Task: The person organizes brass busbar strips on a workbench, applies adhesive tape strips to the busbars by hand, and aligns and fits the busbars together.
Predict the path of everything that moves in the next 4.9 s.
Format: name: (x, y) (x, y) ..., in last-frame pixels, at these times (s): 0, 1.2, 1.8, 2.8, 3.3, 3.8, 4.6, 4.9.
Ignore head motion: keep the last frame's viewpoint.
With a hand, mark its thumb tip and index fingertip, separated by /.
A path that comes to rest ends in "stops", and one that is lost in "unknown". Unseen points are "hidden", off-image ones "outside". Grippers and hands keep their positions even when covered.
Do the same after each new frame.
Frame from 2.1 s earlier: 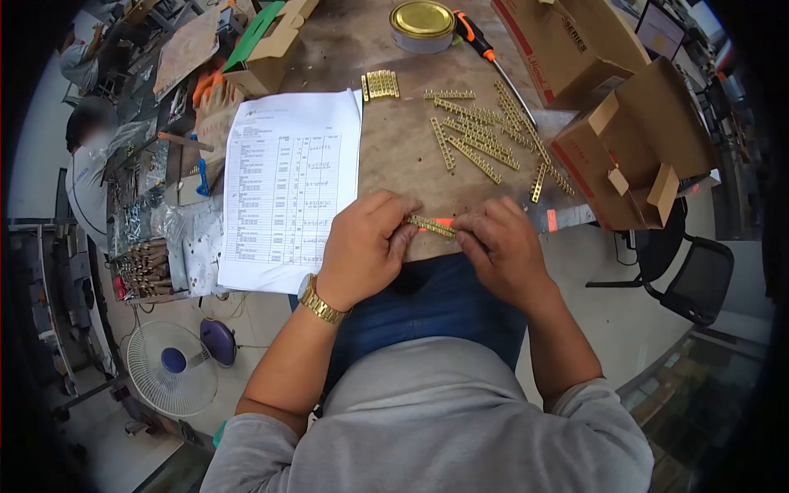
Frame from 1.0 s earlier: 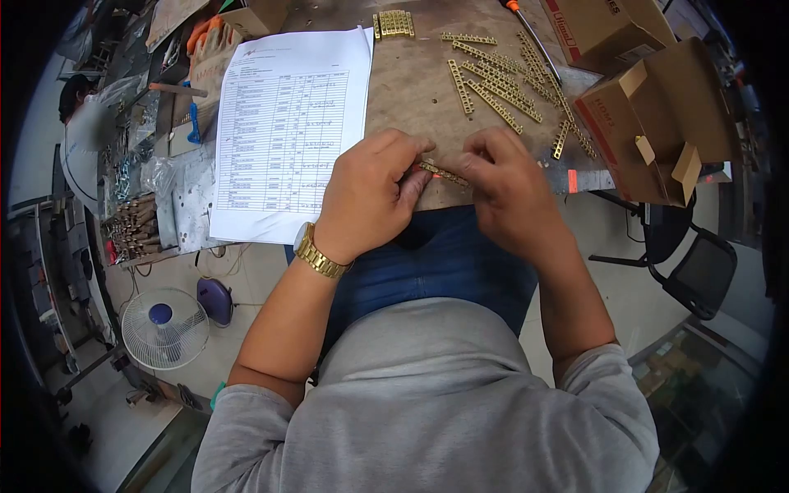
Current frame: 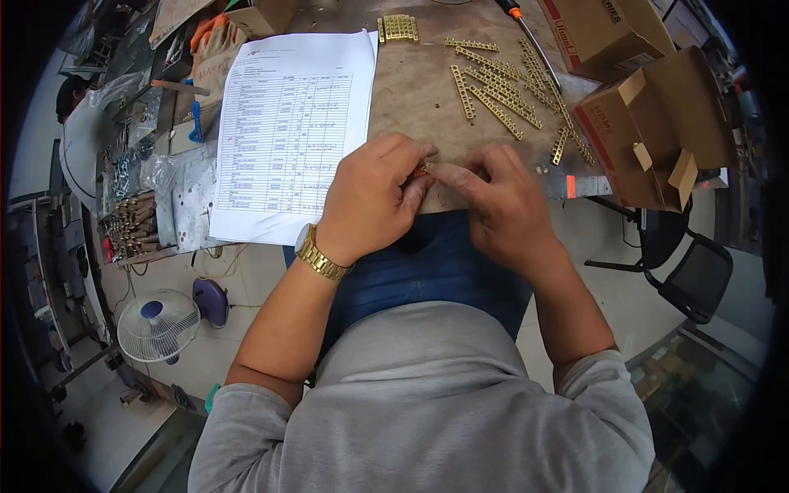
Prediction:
short brass busbar with screws: (439, 173) (439, 164) (416, 122) stops
short brass busbar strip: (462, 92) (462, 92) (462, 92) (479, 154) (467, 179) (473, 180) (470, 180) (468, 185)
brass busbar strip: (496, 111) (496, 111) (496, 111) (496, 111) (496, 111) (497, 110) (497, 135) (497, 135)
left hand: (418, 178)/(430, 153) (423, 177)/(428, 137) (400, 166)/(398, 115) (420, 176)/(421, 150) (434, 185)/(439, 172) (432, 184)/(437, 173) stops
right hand: (473, 197)/(439, 172) (455, 182)/(462, 170) (460, 141)/(475, 126) (498, 179)/(503, 164) (499, 192)/(498, 178) (521, 137)/(525, 129) (531, 126)/(537, 122) (534, 130)/(537, 120)

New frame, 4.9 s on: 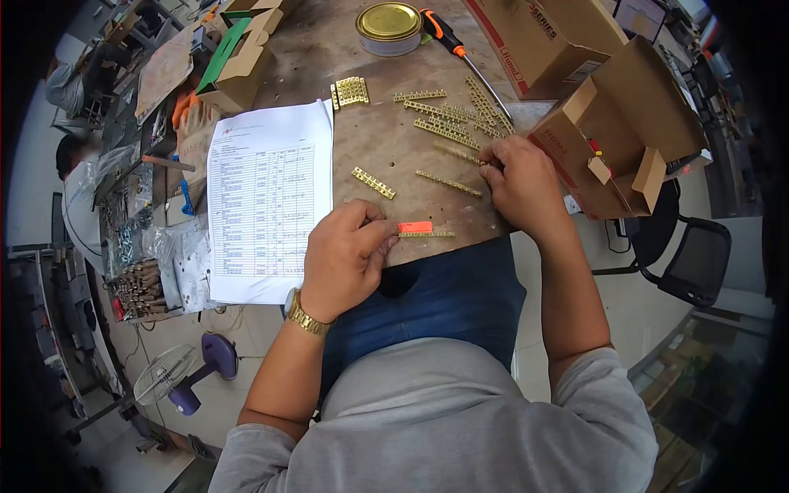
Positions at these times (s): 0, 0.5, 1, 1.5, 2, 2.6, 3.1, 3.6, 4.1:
brass busbar strip: (448, 184) (448, 184) (444, 186) (445, 185) (451, 189) (451, 189) (409, 165) stops
brass busbar strip: (460, 154) (446, 178) (444, 182) (445, 183) (453, 185) (453, 185) (410, 161) stops
long brass busbar strip: (449, 134) (449, 134) (449, 134) (449, 134) (449, 134) (449, 134) (449, 134) (447, 138) (457, 198)
left hand: (390, 239)/(392, 231) (390, 239)/(392, 231) (389, 240)/(391, 227) (388, 240)/(389, 220) (411, 224)/(405, 185) (384, 207)/(372, 169) (342, 216)/(330, 184) (344, 218)/(330, 185) (347, 222)/(332, 187)
right hand: (487, 168)/(490, 157) (475, 194)/(474, 182) (466, 202)/(467, 191) (468, 201)/(467, 184) (490, 210)/(497, 202) (483, 207)/(489, 187) (425, 177)/(430, 166) (471, 150)/(475, 143) (484, 207)/(484, 193)

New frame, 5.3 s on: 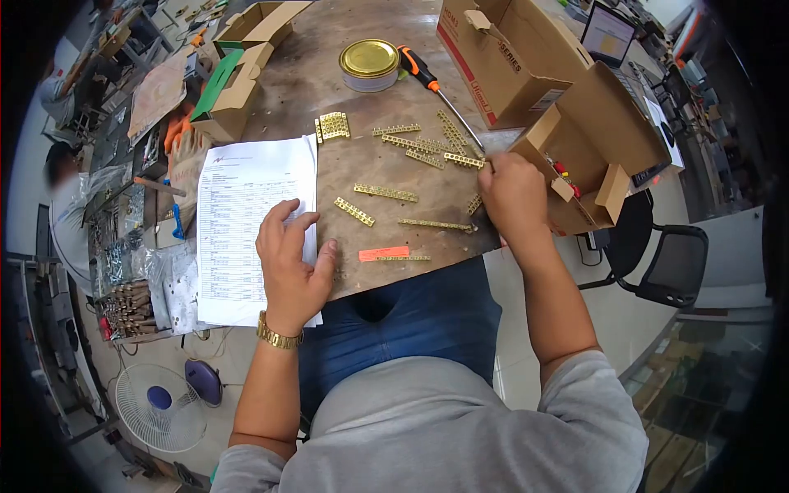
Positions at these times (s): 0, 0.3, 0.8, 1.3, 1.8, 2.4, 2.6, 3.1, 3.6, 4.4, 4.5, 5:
brass busbar strip: (465, 160) (435, 207) (430, 221) (447, 192) stops
long brass busbar strip: (412, 144) (412, 144) (412, 144) (412, 144) (412, 144) (415, 175) (417, 186) (420, 216) (428, 217) stops
right hand: (486, 164)/(491, 166) (457, 210)/(457, 202) (452, 222)/(450, 216) (454, 225)/(454, 213) (431, 199)/(435, 193) (409, 132)/(419, 130) (429, 201)/(439, 198) (432, 237)/(430, 209) (458, 238)/(456, 215) (502, 207)/(503, 195) (519, 207)/(520, 193) (494, 209)/(492, 190)

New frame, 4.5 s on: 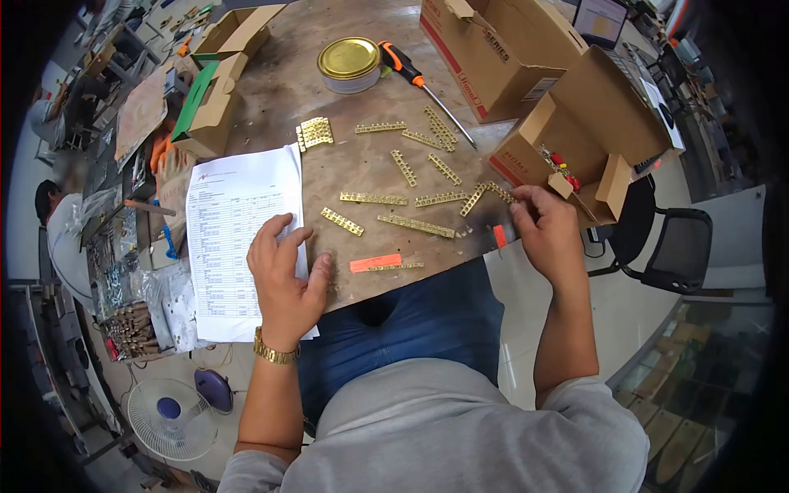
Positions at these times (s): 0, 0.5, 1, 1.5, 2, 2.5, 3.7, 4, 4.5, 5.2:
long brass busbar strip: (415, 227) (415, 227) (415, 227) (415, 227) (415, 227) (415, 227) (451, 200) (449, 202) (419, 246) (415, 242)
long brass busbar strip: (420, 224) (420, 224) (420, 224) (438, 226) (469, 197) stops
right hand: (515, 205)/(515, 190) (488, 210)/(485, 189) (451, 241)/(448, 222) (467, 237)/(470, 230) (497, 203)/(499, 198) (484, 215)/(487, 203) (481, 224)/(464, 233) (477, 228)/(466, 236) (449, 256)/(451, 243) (453, 261)/(458, 249)

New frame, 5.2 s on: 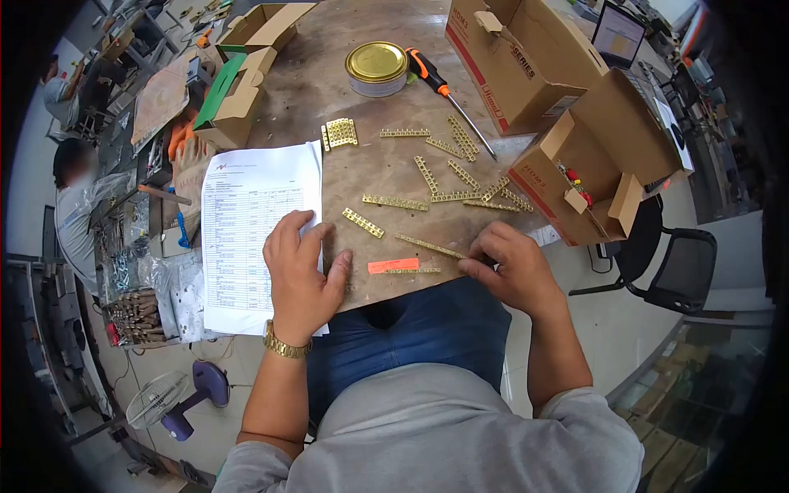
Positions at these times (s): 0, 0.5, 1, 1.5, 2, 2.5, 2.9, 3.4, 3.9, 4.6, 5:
long brass busbar strip: (433, 248) (429, 246) (430, 246) (459, 246) stops
brass busbar strip: (455, 196) (455, 196) (455, 196) (455, 196) (455, 196) (455, 196) (461, 198) (395, 151) (367, 167) (363, 174) (363, 174)
long brass busbar strip: (491, 205) (491, 205) (491, 205) (491, 206) (445, 176) (367, 178) stops
right hand: (469, 268)/(475, 256) (469, 264)/(466, 249) (466, 264)/(469, 253) (509, 221)/(508, 213) (467, 181)/(467, 174) (422, 160)/(425, 144) (470, 203)/(473, 190) (409, 160)/(398, 147) (384, 174)/(366, 161) (430, 113)/(417, 94) (467, 132)/(461, 117)

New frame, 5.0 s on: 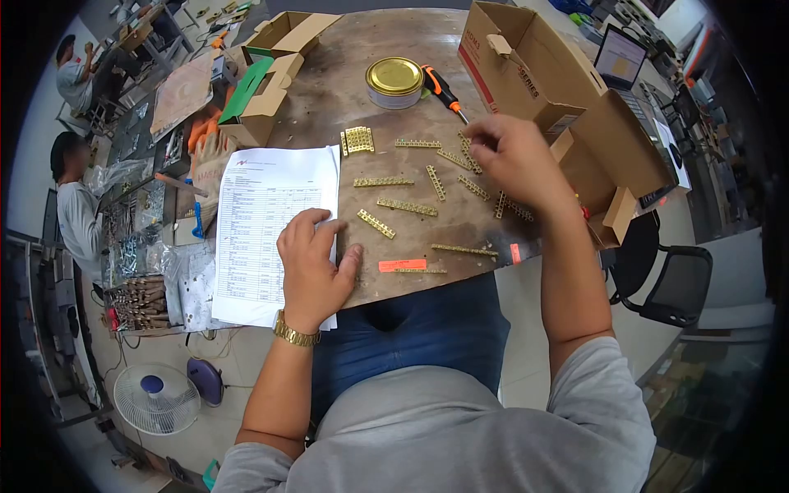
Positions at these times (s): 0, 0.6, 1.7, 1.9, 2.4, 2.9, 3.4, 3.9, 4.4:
long brass busbar strip: (383, 184) (383, 184) (383, 184) (383, 184) (383, 184) (383, 184) (383, 184) (383, 183) (406, 192)
short brass busbar strip: (472, 154) (473, 151) (389, 172) (391, 171) (384, 175) stops
right hand: (476, 145)/(471, 131) (474, 158)/(479, 155) (419, 164)/(404, 151) (426, 161)/(415, 151) (404, 172)/(395, 168) (399, 173)/(389, 168) (403, 164)/(395, 158) (418, 186)/(421, 176) (443, 197)/(443, 188)

